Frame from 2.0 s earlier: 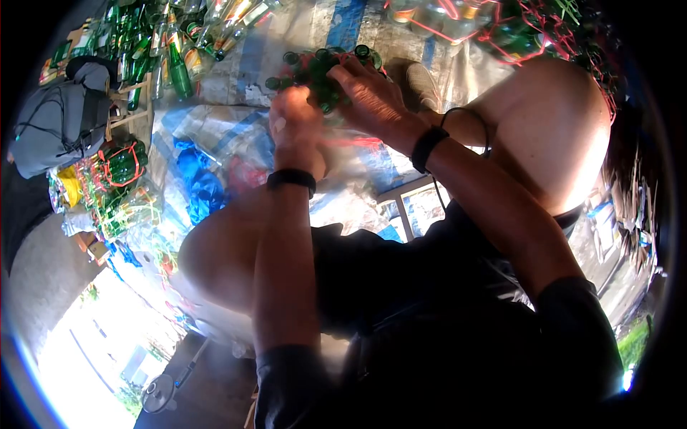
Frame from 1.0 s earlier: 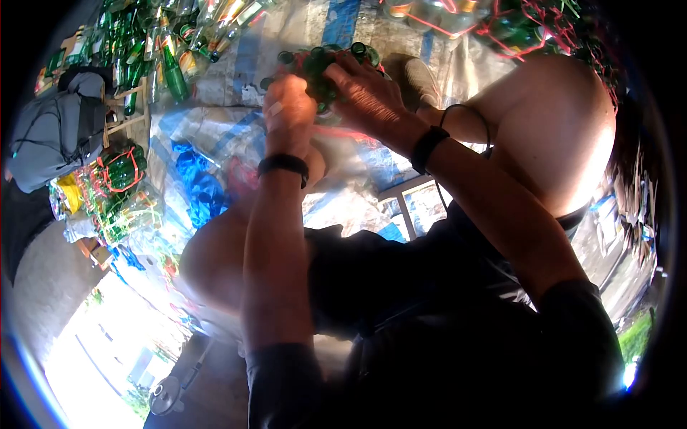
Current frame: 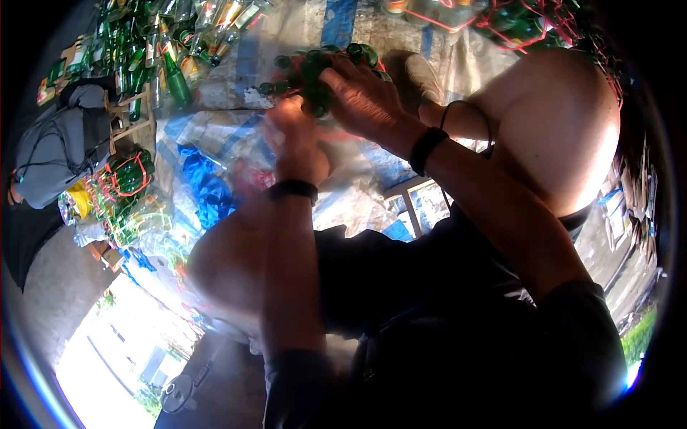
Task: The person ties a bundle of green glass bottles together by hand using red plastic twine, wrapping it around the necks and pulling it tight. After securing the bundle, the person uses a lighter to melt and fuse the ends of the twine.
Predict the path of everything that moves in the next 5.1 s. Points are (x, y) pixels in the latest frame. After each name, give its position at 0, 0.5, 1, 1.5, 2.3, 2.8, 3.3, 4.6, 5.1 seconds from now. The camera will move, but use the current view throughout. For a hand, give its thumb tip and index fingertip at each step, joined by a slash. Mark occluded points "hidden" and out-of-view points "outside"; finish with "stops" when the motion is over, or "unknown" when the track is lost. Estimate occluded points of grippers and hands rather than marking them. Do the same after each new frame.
bundle of green glass bottles: (321, 77) (319, 79) (317, 80) (316, 82) (314, 84) (310, 86) (310, 87) (317, 92) (315, 93)
red plastic twine: (292, 93) (288, 98) (288, 98) (288, 98) (288, 100) (288, 101) (288, 102) (297, 115) (299, 114)
left hand: (306, 101)/(305, 101) (305, 108)/(307, 116) (303, 114)/(305, 112) (305, 110)/(301, 109) (307, 124)/(307, 121) (313, 119)/(311, 119) (315, 120)/(314, 121) (312, 109)/(313, 105) (310, 106)/(310, 107)
right hand: (329, 91)/(327, 76) (342, 96)/(323, 74) (329, 97)/(327, 76) (329, 97)/(326, 75) (329, 99)/(325, 75) (334, 101)/(324, 73) (332, 101)/(322, 74) (325, 101)/(306, 112) (323, 99)/(309, 106)

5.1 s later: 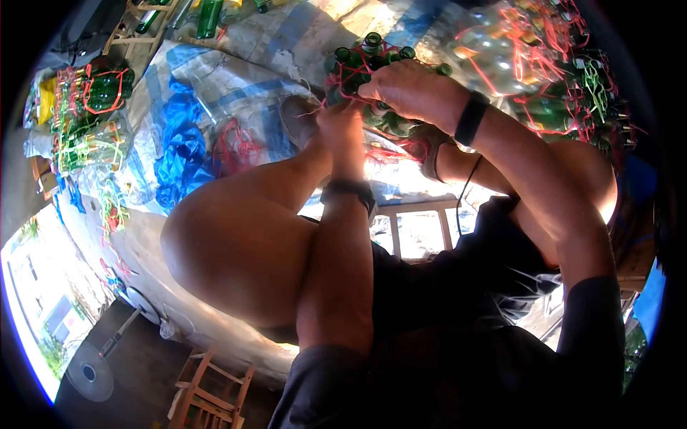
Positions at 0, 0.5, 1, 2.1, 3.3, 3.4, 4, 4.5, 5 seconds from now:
red plastic twine: (353, 98) (365, 91) (373, 91) (376, 88) (372, 82) (372, 82) (369, 81) (363, 80) (366, 88)
left hand: (363, 96)/(360, 97) (363, 94)/(359, 98) (357, 95)/(361, 106) (364, 103)/(370, 103) (365, 98)/(375, 102) (367, 97)/(376, 101) (368, 108)/(371, 105) (351, 101)/(351, 95) (355, 94)/(346, 78)
right hand: (395, 96)/(376, 95) (392, 83)/(388, 79) (393, 72)/(398, 67) (393, 53)/(392, 50) (376, 44)/(377, 44) (375, 44)/(374, 42) (375, 42)/(377, 40) (388, 44)/(386, 44) (416, 102)/(412, 94)

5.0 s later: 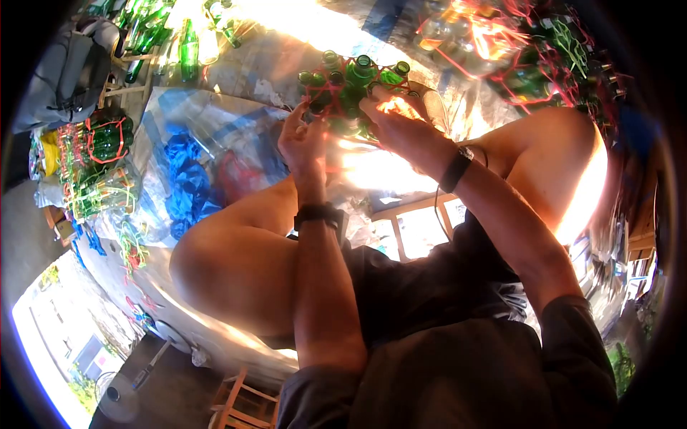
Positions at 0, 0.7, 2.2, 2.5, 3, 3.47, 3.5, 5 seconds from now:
bundle of green glass bottles: (353, 91) (358, 90) (368, 83) stops
red plastic twine: (333, 103) (332, 101) (358, 110) (364, 116) (361, 119) (359, 107) (360, 107) (370, 106)
left hand: (322, 111)/(313, 99) (323, 113)/(314, 102) (370, 135)/(364, 114) (386, 166)/(390, 135) (344, 138)/(350, 120) (362, 127)/(360, 112) (360, 127)/(359, 113) (359, 103)/(358, 99)
right hand: (383, 105)/(377, 99) (393, 106)/(384, 96) (352, 152)/(350, 147) (356, 150)/(354, 147) (357, 151)/(360, 151) (357, 133)/(347, 132) (358, 135)/(348, 134) (387, 95)/(380, 96)

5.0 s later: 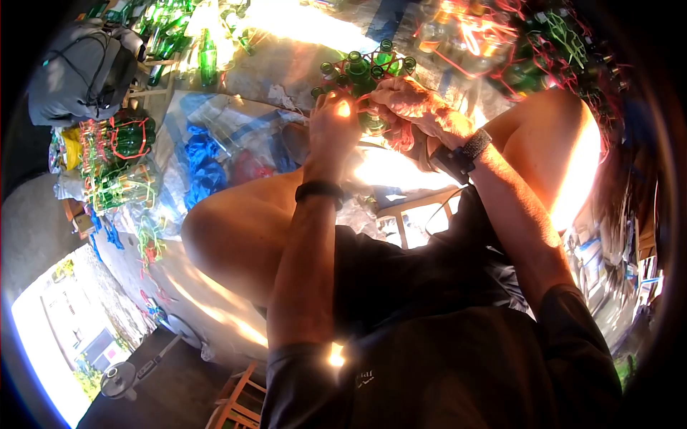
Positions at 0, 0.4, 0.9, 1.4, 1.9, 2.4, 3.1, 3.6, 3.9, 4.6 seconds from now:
red plastic twine: (363, 102) (358, 101) (363, 102) (365, 109) (375, 112) (382, 109) (379, 115) (383, 116) stops
left hand: (354, 100)/(354, 97) (355, 96)/(353, 90) (352, 99)/(356, 97) (361, 108)/(361, 103) (377, 112)/(373, 109) (384, 112)/(377, 112) (385, 120)/(383, 116) stops
right hand: (375, 91)/(370, 92) (367, 90)/(367, 96) (375, 91)/(379, 90) (374, 97)/(386, 104) (382, 108)/(391, 107) (388, 120)/(398, 118) (388, 117)/(395, 113) (389, 115)/(403, 118) (395, 117)/(399, 112) (399, 120)/(409, 119)

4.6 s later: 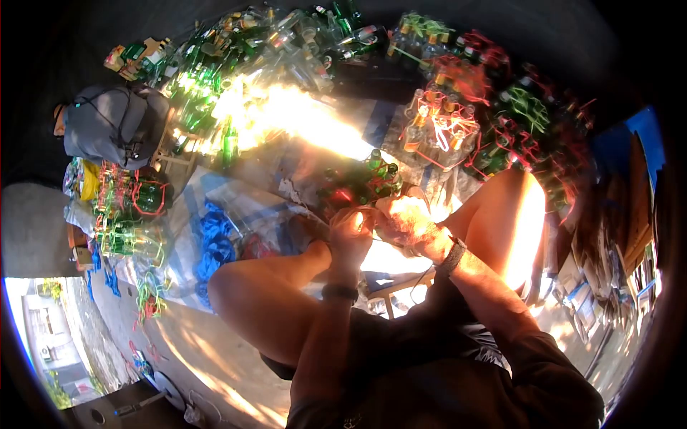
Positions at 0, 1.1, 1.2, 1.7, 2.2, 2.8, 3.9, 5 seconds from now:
red plastic twine: (370, 210) (370, 210) (369, 212) (371, 207) (372, 210) (358, 207) (352, 191) (348, 195)
left hand: (370, 216)/(371, 211) (371, 216)/(370, 214) (367, 218)/(369, 211) (372, 211)/(370, 207) (375, 213)/(375, 211) (359, 207)/(356, 202) (348, 199)/(348, 200) (347, 192)/(346, 193)
right hand: (380, 214)/(388, 213) (380, 205)/(386, 204) (379, 209)/(383, 207) (379, 205)/(388, 208) (381, 208)/(385, 208) (369, 206)/(374, 206) (357, 183)/(362, 186) (365, 203)/(362, 192)

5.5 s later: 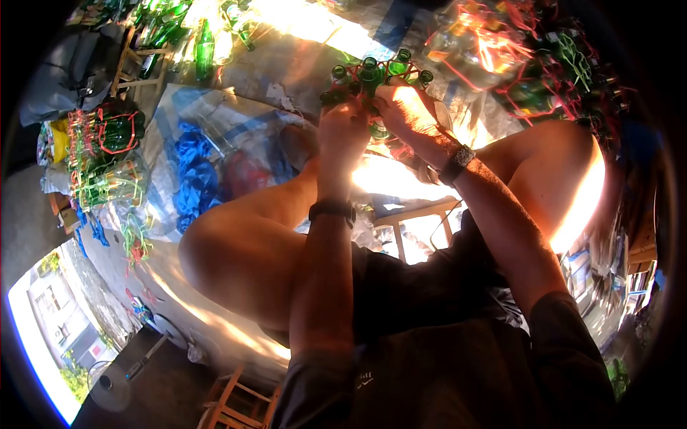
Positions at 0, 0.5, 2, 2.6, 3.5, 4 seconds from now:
right hand: (376, 99)/(375, 95) (369, 97)/(367, 93) (374, 110)/(369, 106) (374, 110)/(371, 109) (373, 107)/(378, 102) (364, 106)/(373, 105)

